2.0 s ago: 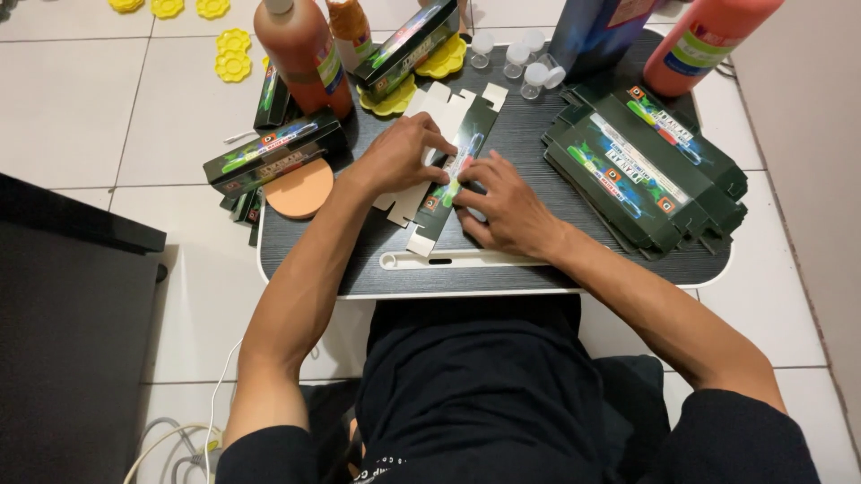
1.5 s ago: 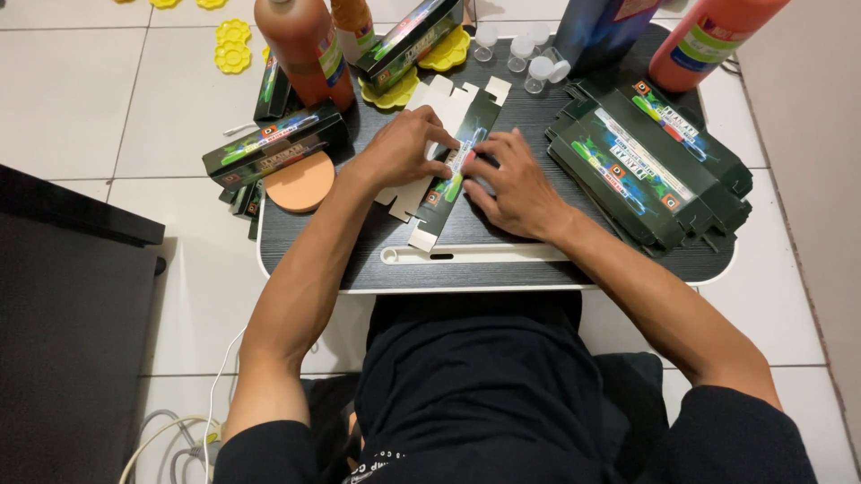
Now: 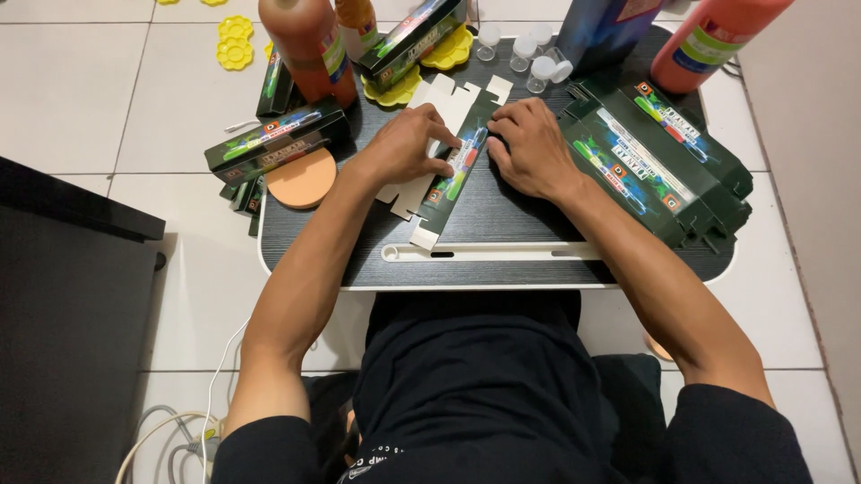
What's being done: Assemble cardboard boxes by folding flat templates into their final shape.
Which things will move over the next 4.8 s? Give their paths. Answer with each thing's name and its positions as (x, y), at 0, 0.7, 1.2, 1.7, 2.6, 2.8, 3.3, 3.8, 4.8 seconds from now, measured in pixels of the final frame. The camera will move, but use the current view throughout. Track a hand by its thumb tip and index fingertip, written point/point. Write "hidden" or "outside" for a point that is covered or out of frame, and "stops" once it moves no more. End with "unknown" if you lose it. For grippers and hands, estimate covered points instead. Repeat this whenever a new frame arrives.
dark green printed cardboard box template with white inside: (443, 153) (442, 155) (443, 155) (444, 154) (442, 158) (443, 158) (443, 161) (459, 131) (464, 125)
left hand: (449, 173)/(455, 146) (452, 178)/(458, 147) (452, 178)/(459, 149) (450, 174)/(455, 148) (448, 164)/(455, 152) (446, 157)/(455, 150) (455, 138)/(449, 130) (472, 145)/(477, 120) (473, 155)/(460, 137)
right hand: (489, 140)/(491, 130) (487, 129)/(495, 116) (487, 136)/(497, 110) (490, 143)/(490, 130) (476, 176)/(478, 167) (473, 185)/(475, 179) (448, 201)/(464, 206) (494, 152)/(493, 132) (502, 138)/(500, 137)

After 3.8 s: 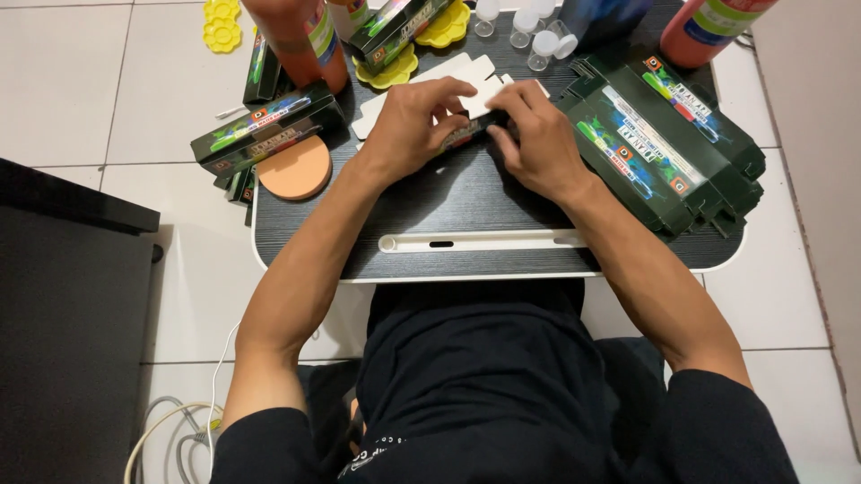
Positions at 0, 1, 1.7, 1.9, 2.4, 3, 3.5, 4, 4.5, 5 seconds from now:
dark green printed cardboard box template with white inside: (455, 108) (460, 102) (495, 58) (482, 73) (491, 106) (496, 118) (494, 103) (489, 58) (463, 118) (449, 127)
left hand: (469, 123)/(473, 96) (470, 134)/(456, 115) (506, 127)/(504, 124) (527, 159)/(512, 126) (414, 60)/(416, 49) (447, 78)/(439, 65) (423, 60)/(428, 52) (423, 45)/(417, 43) (478, 145)/(475, 145) (452, 198)/(449, 178)
right hand: (492, 129)/(490, 108) (500, 115)/(498, 114) (518, 98)/(525, 76) (528, 92)/(526, 90) (542, 90)/(529, 84) (532, 91)/(521, 83) (536, 85)/(536, 73) (527, 79)/(603, 33) (517, 155)/(506, 129) (500, 172)/(507, 166)

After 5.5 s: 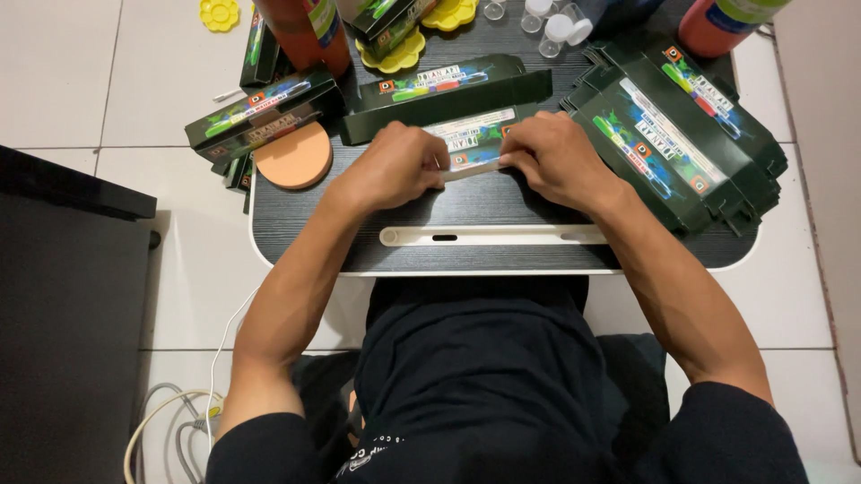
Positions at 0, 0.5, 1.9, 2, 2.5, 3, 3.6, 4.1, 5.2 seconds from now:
left hand: (440, 183)/(444, 174) (435, 188)/(417, 163) (413, 193)/(406, 161) (415, 193)/(408, 160) (445, 175)/(442, 156) (447, 158)/(467, 118) (453, 156)/(448, 162) (436, 171)/(431, 169) (430, 175)/(432, 132)
right hand: (500, 159)/(507, 158) (495, 164)/(513, 165) (495, 164)/(503, 145) (496, 164)/(506, 150) (495, 153)/(510, 142) (481, 127)/(490, 114) (485, 158)/(481, 156) (491, 158)/(494, 163) (512, 135)/(514, 115)

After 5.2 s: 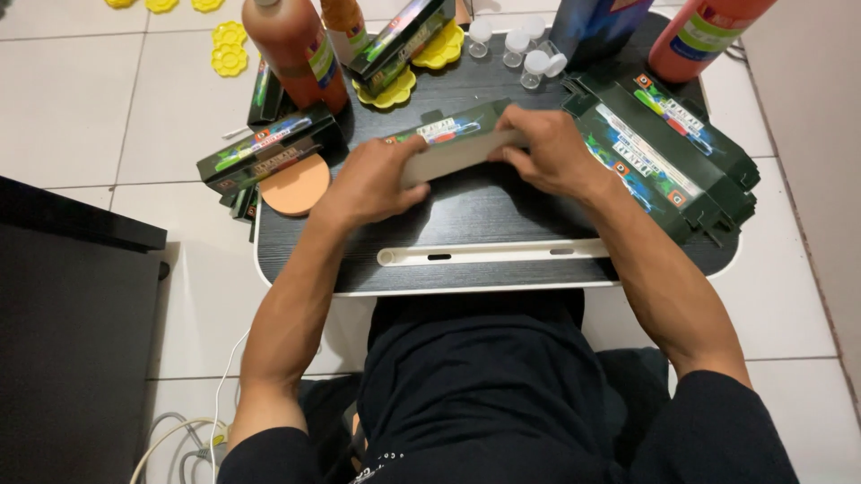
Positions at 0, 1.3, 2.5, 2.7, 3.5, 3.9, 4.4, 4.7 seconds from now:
dark green printed cardboard box template with white inside: (451, 145) (447, 149) (469, 100) (468, 120) (439, 140) (432, 130) stops
left hand: (422, 194)/(423, 153) (450, 183)/(410, 141) (488, 235)/(493, 151) (446, 213)/(462, 127) (459, 181)/(453, 181) (463, 176)/(450, 171) (446, 176)/(445, 163) (447, 170)/(444, 170)
right hand: (498, 153)/(499, 135) (491, 177)/(481, 175) (513, 116)/(508, 104) (522, 101)/(522, 89) (464, 118)/(465, 86) (487, 173)/(480, 156) (495, 147)/(491, 154) (490, 150)/(487, 157)

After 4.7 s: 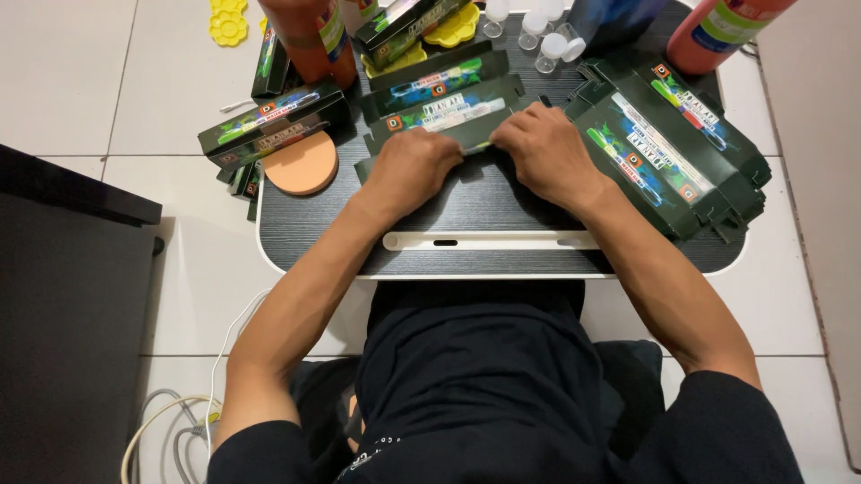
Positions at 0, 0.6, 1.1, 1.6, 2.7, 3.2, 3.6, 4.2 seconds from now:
dark green printed cardboard box template with white inside: (444, 108) (446, 108) (450, 110) (454, 110) (461, 111) (456, 115) (456, 117) (465, 97)
left hand: (458, 157)/(455, 157) (452, 141)/(451, 110) (454, 144)/(443, 148) (431, 161)/(437, 152) (472, 153)/(453, 129) (472, 159)/(455, 122) (471, 151)/(461, 133) (465, 140)/(452, 127)
right hand: (504, 138)/(500, 145) (494, 123)/(485, 113) (498, 135)/(499, 137) (515, 140)/(508, 140) (491, 134)/(500, 131) (489, 138)/(493, 124) (496, 136)/(501, 122) (498, 115)/(517, 87)

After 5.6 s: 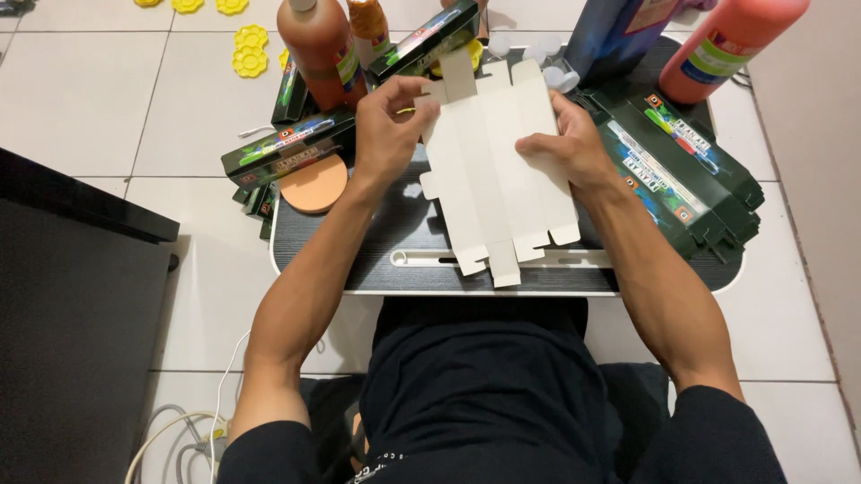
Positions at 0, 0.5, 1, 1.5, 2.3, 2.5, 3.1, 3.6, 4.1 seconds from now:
dark green printed cardboard box template with white inside: (494, 168) (484, 166) (497, 180) (497, 174) (494, 171) (488, 159) (482, 144) stops
left hand: (437, 102)/(433, 89) (431, 112)/(428, 92) (455, 118)/(450, 123) (440, 136)/(436, 119) (429, 104)/(431, 98) (421, 93)/(417, 71) (442, 97)/(427, 68) (434, 89)/(434, 106) (443, 100)/(441, 99)
right hand: (515, 145)/(517, 99) (475, 146)/(482, 115) (456, 157)/(457, 132) (457, 156)/(453, 124) (459, 150)/(471, 108) (460, 132)/(506, 74) (497, 106)/(560, 55) (496, 110)/(548, 60) (500, 108)/(549, 62)

